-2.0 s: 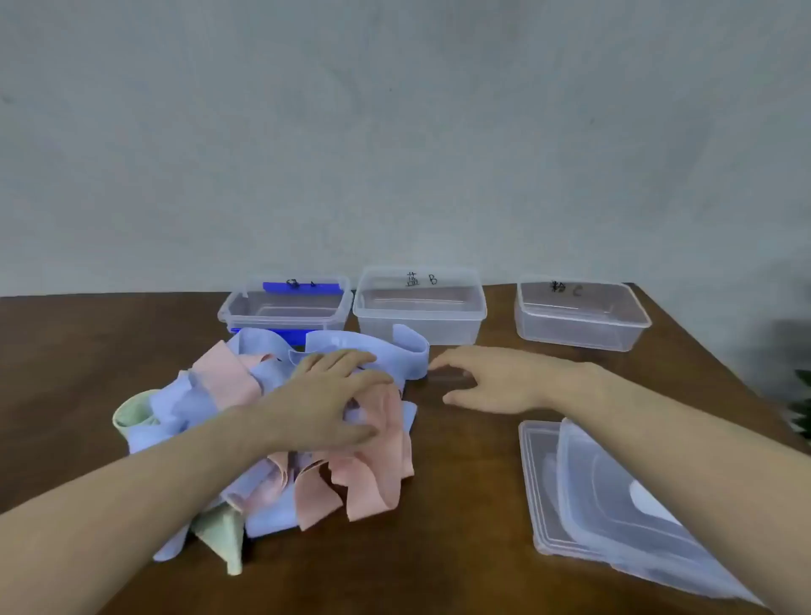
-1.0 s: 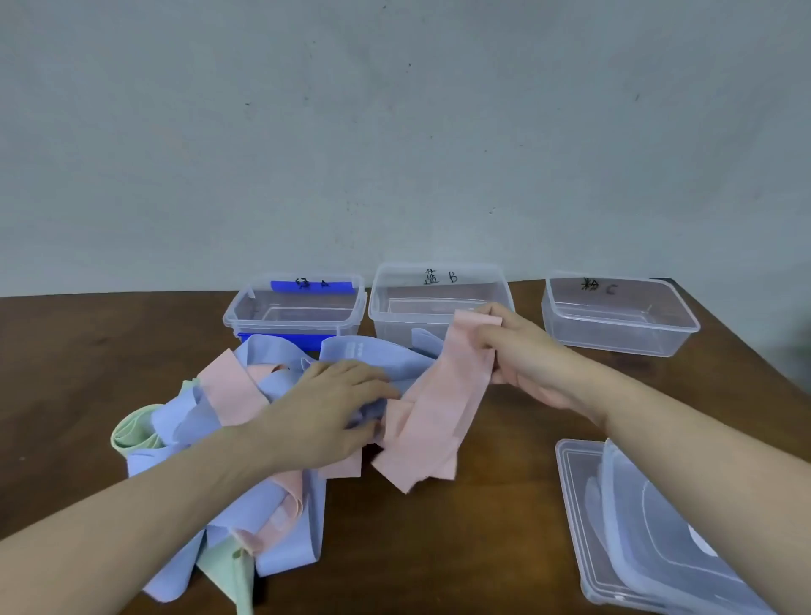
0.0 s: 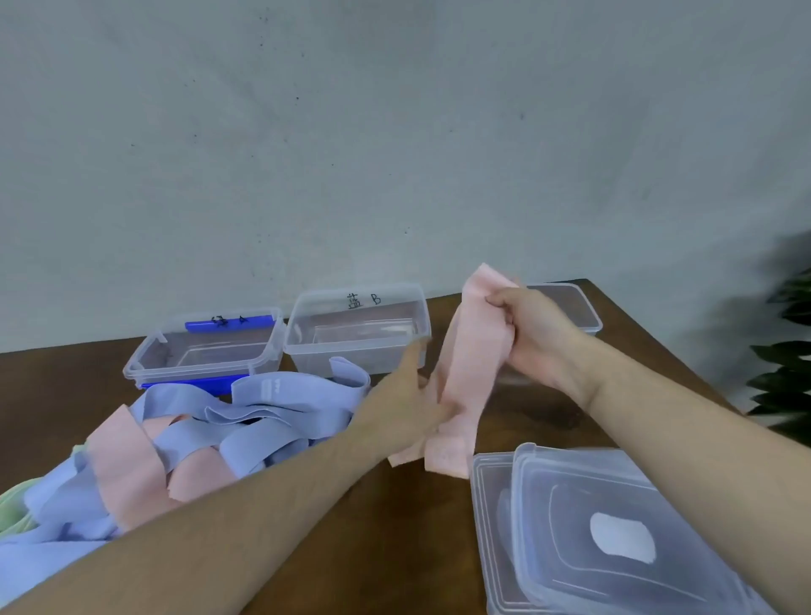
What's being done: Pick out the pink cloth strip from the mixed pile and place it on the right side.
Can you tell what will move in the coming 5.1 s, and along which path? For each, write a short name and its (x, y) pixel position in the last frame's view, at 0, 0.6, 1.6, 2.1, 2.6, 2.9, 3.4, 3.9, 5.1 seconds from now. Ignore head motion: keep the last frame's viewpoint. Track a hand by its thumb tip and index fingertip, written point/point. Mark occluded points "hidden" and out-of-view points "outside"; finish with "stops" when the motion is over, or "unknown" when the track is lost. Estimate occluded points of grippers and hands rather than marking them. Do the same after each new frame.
bunch of pink cloth strips: (466, 370) (530, 387) stops
pink cloth strip: hidden hidden hidden (220, 488) (220, 488) (220, 488) (220, 488) (238, 456) (509, 355)
pink cloth strip: (129, 469) (129, 469) (129, 469) (129, 469) (129, 469) (129, 469) (129, 469) (168, 519) (420, 347)
bunch of blue cloth strips: (304, 394) (304, 394) (298, 392) (353, 396) (378, 410) (361, 415) stops
blue cloth strip: (260, 444) hidden (261, 461) (231, 454) (289, 397) (350, 401) hidden hidden hidden
left hand: (460, 402)/(431, 337) (507, 371)/(503, 341) (263, 463)/(274, 408) (229, 417)/(240, 409) (258, 349)/(262, 370) (321, 369)/(327, 346) (181, 457)/(196, 439) (155, 535)/(191, 480) (405, 289)/(434, 276)
right hand: (487, 303)/(478, 287) (558, 383)/(529, 379) (321, 424)/(311, 370) (360, 369)/(381, 376) (352, 407)/(355, 393) (397, 361)/(388, 355) (233, 500)/(219, 441) (251, 449)/(249, 453) (510, 358)/(515, 350)

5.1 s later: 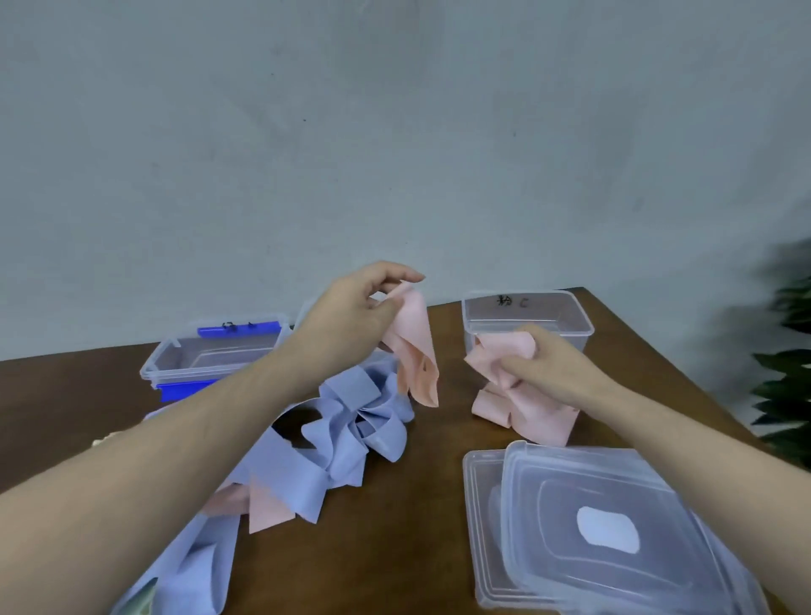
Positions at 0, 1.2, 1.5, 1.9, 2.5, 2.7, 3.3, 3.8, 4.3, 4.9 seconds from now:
bunch of pink cloth strips: (526, 411) (526, 411) (526, 411) (526, 411) (526, 411) (526, 411) (526, 411) (526, 411) (526, 411) (528, 390)
pink cloth strip: hidden (163, 444) (163, 444) (208, 446) (287, 369) (347, 354) (350, 407) (385, 388) (509, 347) hidden
pink cloth strip: (260, 507) (260, 507) (260, 507) (260, 507) (260, 507) (260, 507) (209, 423) (191, 369) (430, 315) hidden
left hand: (398, 291)/(423, 279) (439, 391)/(452, 382) (271, 445)/(271, 427) (147, 465)/(151, 441) (173, 463)/(157, 449) (213, 520)/(211, 501) (184, 391)/(191, 400) (205, 320)/(206, 306) (415, 292)/(436, 276) (530, 344)/(547, 347)
right hand: (500, 358)/(505, 350) (480, 367)/(459, 354) (323, 432)/(289, 415) (198, 461)/(182, 442) (243, 398)/(262, 395) (305, 372)/(310, 362) (333, 398)/(302, 409) (391, 381)/(361, 391) (516, 344)/(532, 327) (565, 415)/(551, 383)

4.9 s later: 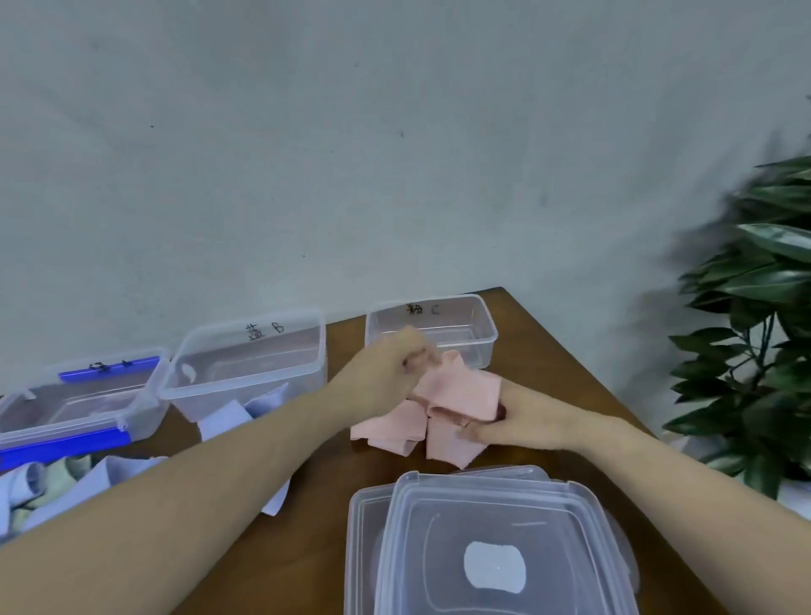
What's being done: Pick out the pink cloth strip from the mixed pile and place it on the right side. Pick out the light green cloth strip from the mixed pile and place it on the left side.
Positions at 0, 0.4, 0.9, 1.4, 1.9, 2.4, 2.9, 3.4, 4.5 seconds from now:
bunch of pink cloth strips: (431, 408) (428, 389) (403, 413) (339, 425) stops
bunch of blue cloth strips: (247, 425) (247, 425) (247, 425) (247, 425) (247, 425) (186, 470) (197, 496) (94, 532) (94, 532)
left hand: (422, 361)/(439, 363) (395, 392)/(422, 371) (318, 419)/(341, 398) (9, 544)/(14, 514) outside outside outside outside outside
right hand: (461, 435)/(446, 401) (459, 395)/(450, 371) (374, 433)/(381, 366) (134, 505)/(100, 481) outside (124, 429)/(131, 419) (166, 519)/(174, 493) outside outside

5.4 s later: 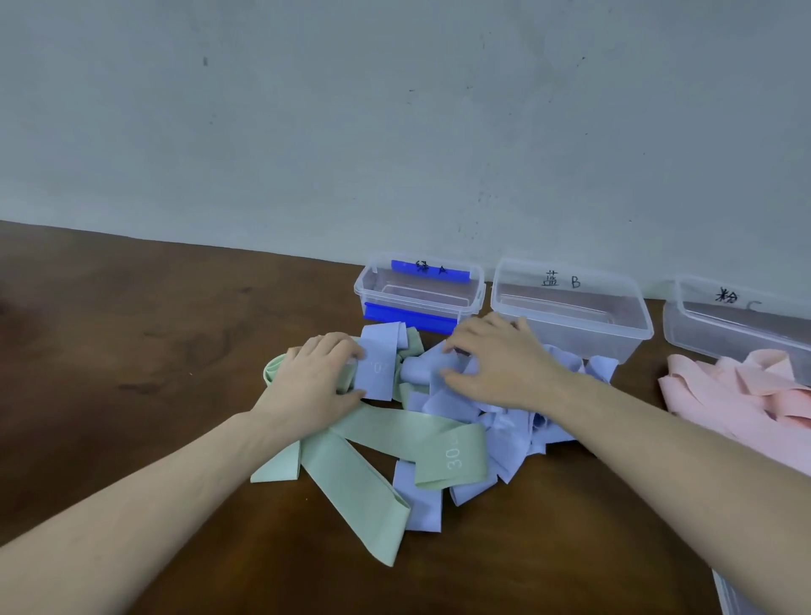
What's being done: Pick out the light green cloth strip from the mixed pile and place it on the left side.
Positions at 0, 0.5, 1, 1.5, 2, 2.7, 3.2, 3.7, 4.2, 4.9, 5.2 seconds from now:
bunch of blue cloth strips: (513, 406) (501, 407) (516, 389) (501, 413) (508, 414) (503, 404) (507, 407) (514, 398) (552, 406) stops
blue cloth strip: (380, 359) (380, 352) (526, 328) hidden hidden hidden hidden hidden hidden hidden hidden
blue cloth strip: hidden hidden hidden hidden hidden (426, 364) (426, 364) (426, 364) (426, 364) (454, 369) (461, 363)
bunch of light green cloth strips: (348, 431) (344, 427) (359, 426) (356, 429) (319, 425) (325, 398) (347, 404) (345, 398) stops
left hand: (365, 388)/(363, 352) (354, 389)/(354, 359) (399, 401)/(411, 373) (404, 446)/(391, 428) (323, 410)/(304, 405) (313, 377)/(328, 383) (352, 403)/(385, 386) (409, 375)/(411, 352) (415, 374)/(410, 376) (451, 382)/(445, 376) (444, 375)/(449, 364)
right hand: (441, 372)/(439, 353) (386, 336)/(391, 348) (553, 313)/(523, 295) (499, 365)/(469, 362) (394, 455)/(384, 438) (488, 388)/(514, 392) (548, 374)/(543, 356) (495, 406)/(486, 396) (498, 401)/(514, 394) (456, 373)/(447, 364) (461, 366)/(481, 363)

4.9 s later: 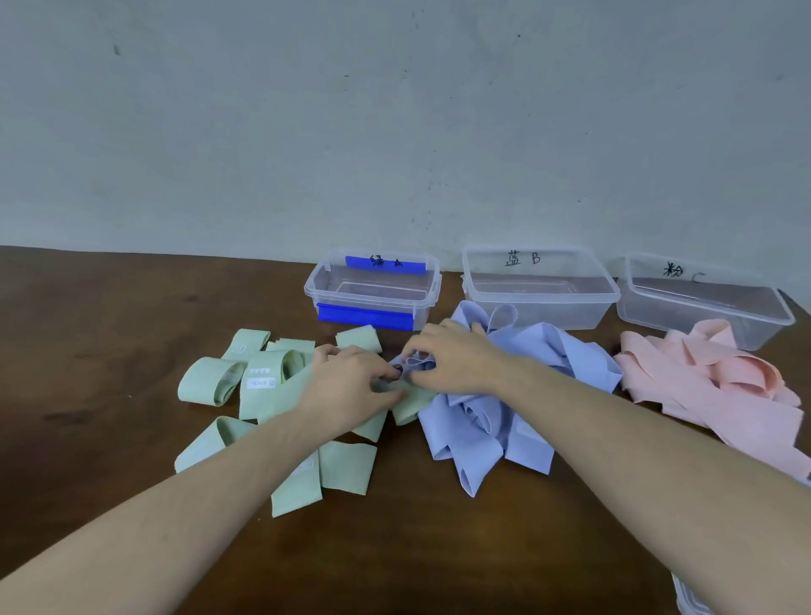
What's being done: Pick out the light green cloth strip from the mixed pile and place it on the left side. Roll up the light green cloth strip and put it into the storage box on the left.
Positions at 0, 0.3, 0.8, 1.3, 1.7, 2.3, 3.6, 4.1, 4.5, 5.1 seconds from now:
bunch of blue cloth strips: (509, 396) (509, 396) (499, 402) (489, 385) (489, 385) (489, 385) (489, 385) (506, 401) (537, 411) (533, 407)
blue cloth strip: (411, 365) (416, 358) (431, 347) (426, 339) stops
bunch of light green cloth strips: (289, 408) (289, 408) (294, 393) (284, 401) (281, 403) (294, 393) (319, 360) (279, 370) stops
left hand: (406, 380)/(400, 374) (397, 374)/(401, 362) (308, 332)/(322, 339) (282, 338)/(291, 343) (276, 378)/(274, 355) (268, 340)/(282, 327) (281, 407)/(282, 379) (410, 382)/(396, 385) (502, 363)/(498, 339) (531, 431)/(523, 366)
right hand: (411, 370)/(402, 362) (414, 363)/(434, 358) (498, 354)/(514, 351) (435, 353)/(458, 351) (307, 384)/(310, 321) (303, 367)/(318, 351) (310, 399)/(324, 373) (463, 397)/(462, 381) (499, 400)/(484, 360) (549, 426)/(529, 355)

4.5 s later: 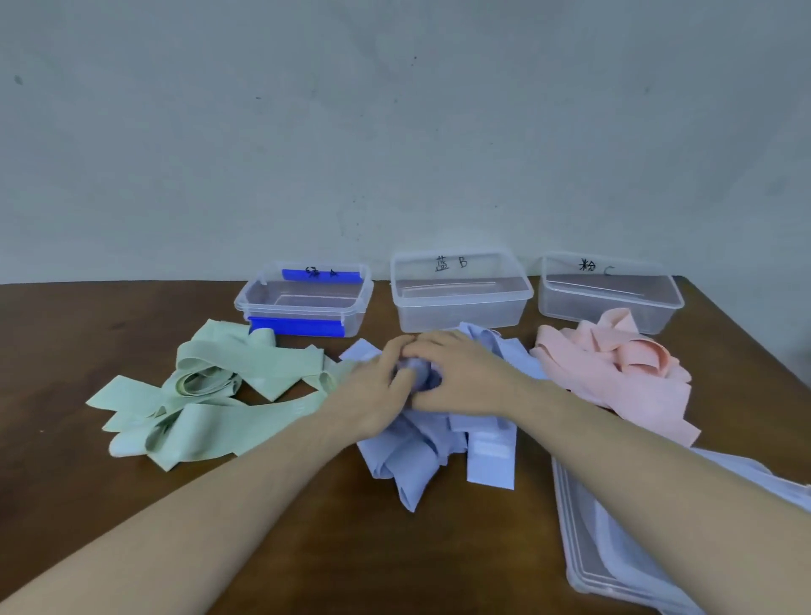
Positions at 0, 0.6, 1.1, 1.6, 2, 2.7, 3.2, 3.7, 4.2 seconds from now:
bunch of pink cloth strips: (618, 368) (618, 368) (618, 368) (618, 368) (612, 372) (623, 347) (641, 343) (644, 333) (644, 333)
bunch of blue cloth strips: (437, 406) (444, 402) (450, 376) stops
left hand: (411, 364)/(413, 341) (444, 426)/(436, 365) (453, 353)/(446, 324) (452, 344)/(472, 327) (601, 372)/(609, 335) (629, 354)/(617, 319) (651, 351)/(625, 317) (592, 347)/(582, 332) (363, 406)/(347, 395)
right hand: (410, 400)/(398, 362) (461, 420)/(443, 354) (457, 363)/(454, 330) (518, 341)/(515, 300) (593, 392)/(570, 343) (635, 339)/(612, 329) (662, 340)/(643, 303) (614, 351)/(592, 343) (393, 381)/(376, 377)

